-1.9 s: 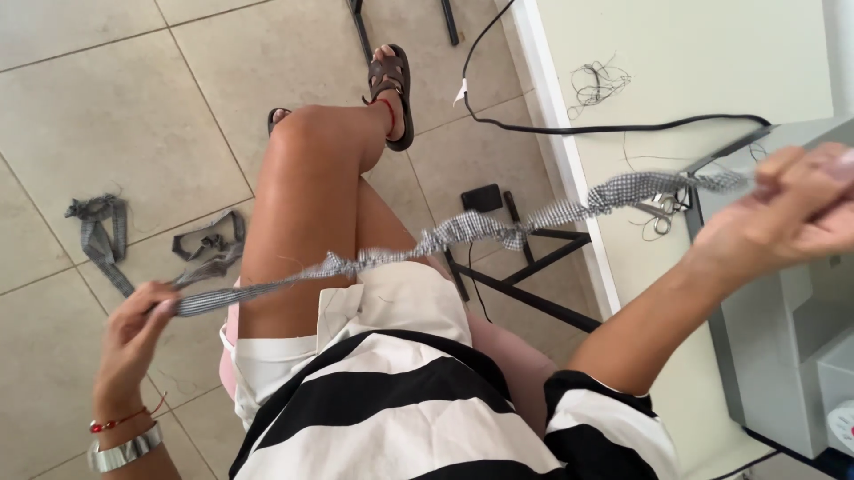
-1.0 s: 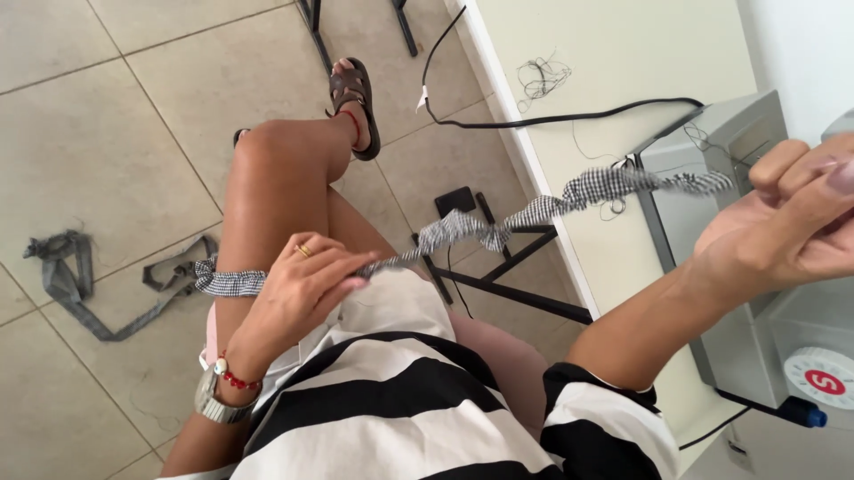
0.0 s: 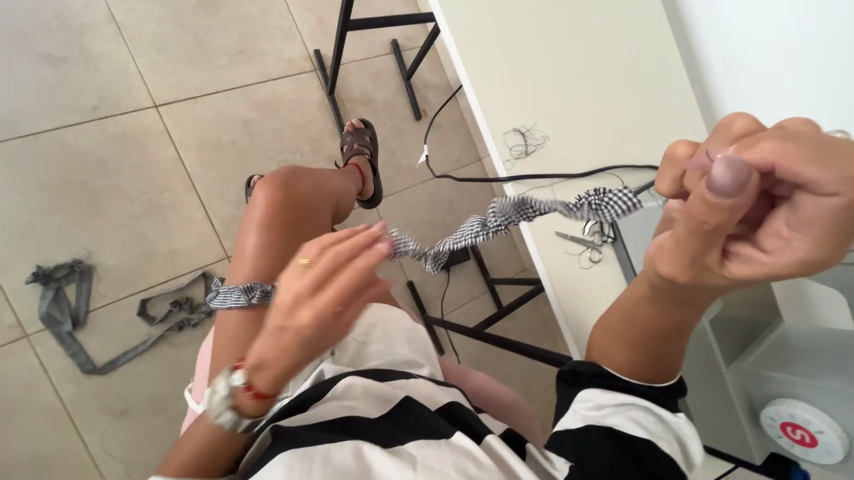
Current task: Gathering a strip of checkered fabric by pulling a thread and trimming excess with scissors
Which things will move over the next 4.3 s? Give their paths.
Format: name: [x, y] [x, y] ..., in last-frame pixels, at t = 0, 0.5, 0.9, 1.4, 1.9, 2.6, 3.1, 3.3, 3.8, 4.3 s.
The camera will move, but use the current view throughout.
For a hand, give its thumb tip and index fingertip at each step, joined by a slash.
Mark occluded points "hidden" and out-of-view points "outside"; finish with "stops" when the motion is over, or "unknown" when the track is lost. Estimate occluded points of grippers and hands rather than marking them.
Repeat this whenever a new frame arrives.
black-and-white checkered fabric strip: [447, 247] [464, 249] [481, 216] [513, 235] [465, 229] [464, 225] [456, 225] [450, 224] [501, 219] [502, 216]
left hand: [373, 270]/[383, 244] [401, 265]/[408, 248] [421, 259]/[431, 220] [460, 250]/[477, 227] [596, 185]/[617, 163] [587, 190]/[600, 179] [589, 195]/[590, 189] [584, 196]/[585, 192] [507, 227]/[513, 203] [468, 249]/[447, 244]
right hand: [734, 143]/[703, 197] [770, 148]/[732, 186] [759, 155]/[731, 190] [808, 143]/[762, 165] [737, 136]/[695, 190] [697, 134]/[680, 142] [684, 131]/[674, 149] [726, 129]/[701, 138] [771, 99]/[746, 117] [851, 77]/[827, 104]

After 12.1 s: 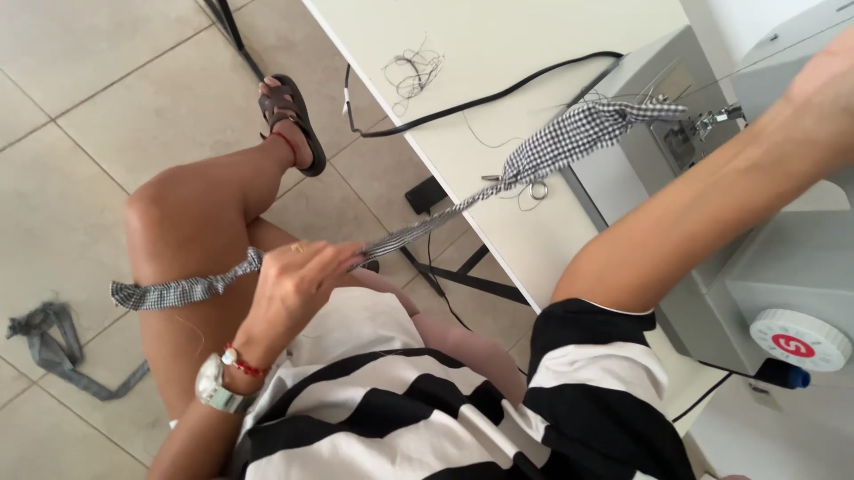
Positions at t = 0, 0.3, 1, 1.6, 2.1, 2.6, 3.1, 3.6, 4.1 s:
black-and-white checkered fabric strip: [414, 232] [475, 187] [317, 251] [333, 256] [337, 234] [242, 247] [316, 231] [322, 220] [307, 217]
left hand: [359, 257]/[363, 244] [452, 212]/[461, 183] [472, 174]/[469, 131] [501, 169]/[503, 156] [359, 239]/[362, 234] [280, 224]/[295, 225] [301, 242]/[327, 251] [286, 268]/[306, 251] [237, 275]/[264, 293]

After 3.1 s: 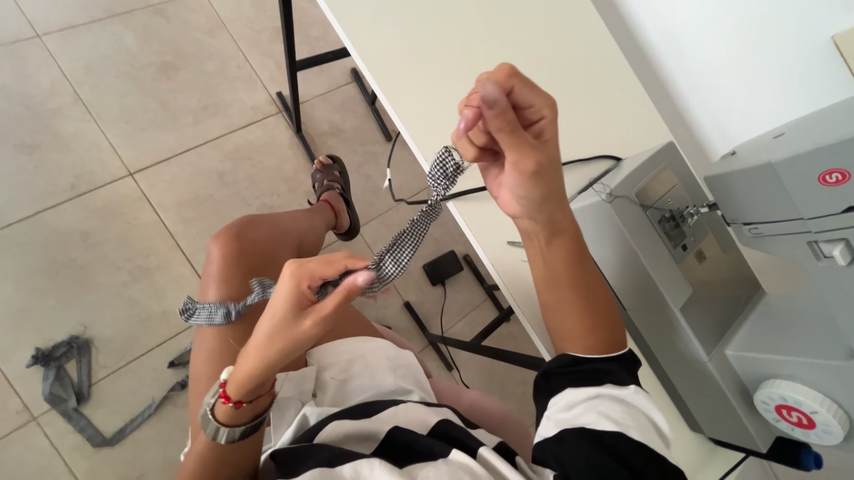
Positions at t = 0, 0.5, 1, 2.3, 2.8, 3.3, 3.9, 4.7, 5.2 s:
black-and-white checkered fabric strip: [390, 260] [394, 253] [382, 250] [168, 318] [213, 267] [277, 256] [323, 243] [370, 229] [403, 234]
left hand: [370, 272]/[385, 285] [350, 295]/[365, 284] [311, 297]/[324, 319] outside outside [107, 411]/[101, 408] [270, 288]/[273, 261] [279, 294]/[280, 278] [368, 250]/[378, 231]
right hand: [486, 93]/[473, 127] [545, 59]/[537, 89] [599, 44]/[589, 69] unknown

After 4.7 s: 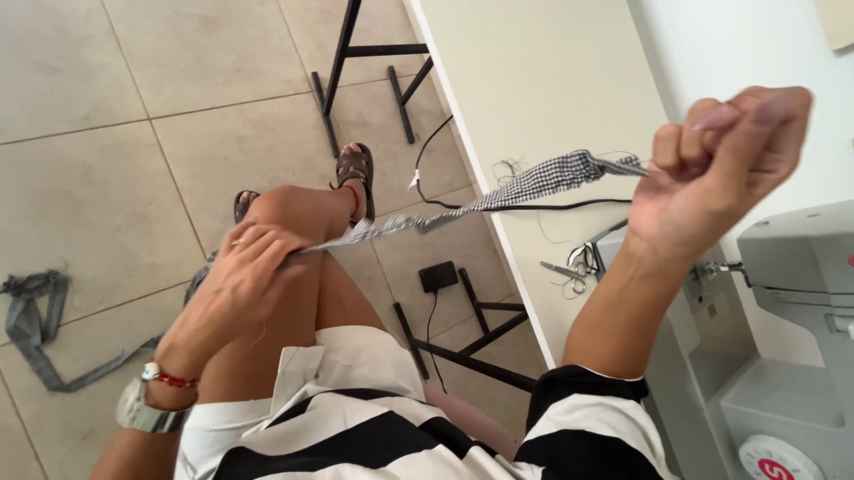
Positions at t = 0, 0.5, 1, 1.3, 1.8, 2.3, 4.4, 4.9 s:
black-and-white checkered fabric strip: [424, 223] [456, 234] [393, 245] [399, 243] [419, 249] [393, 259] [393, 254] [395, 250]
left hand: [304, 269]/[308, 252] [403, 243]/[419, 227] [538, 235]/[554, 186] [528, 221]/[531, 209] [594, 184]/[602, 192] [489, 252]/[505, 227] [229, 302]/[230, 312] [190, 308]/[179, 323]
right hand: [762, 110]/[737, 135] outside/[808, 147] [778, 128]/[740, 153] [785, 127]/[751, 150] [734, 136]/[675, 156] [782, 117]/[729, 142] unknown

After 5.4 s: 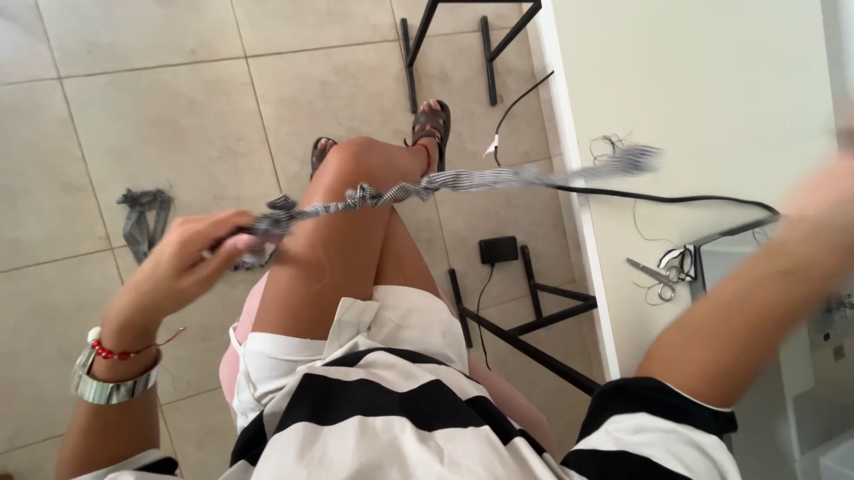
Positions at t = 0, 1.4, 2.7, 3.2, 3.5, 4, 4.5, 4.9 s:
black-and-white checkered fabric strip: [414, 189] [496, 174] [499, 177] [480, 189] [478, 190] [448, 182] [486, 155] [482, 165]
left hand: [250, 238]/[265, 248] [324, 259]/[335, 290] [207, 261]/[218, 246] [185, 264]/[194, 246] [159, 267]/[176, 253] [227, 232]/[241, 213] [421, 183]/[430, 214] [393, 176]/[467, 172]
right hand: outside/[791, 108] [747, 65]/[701, 91] outside unknown

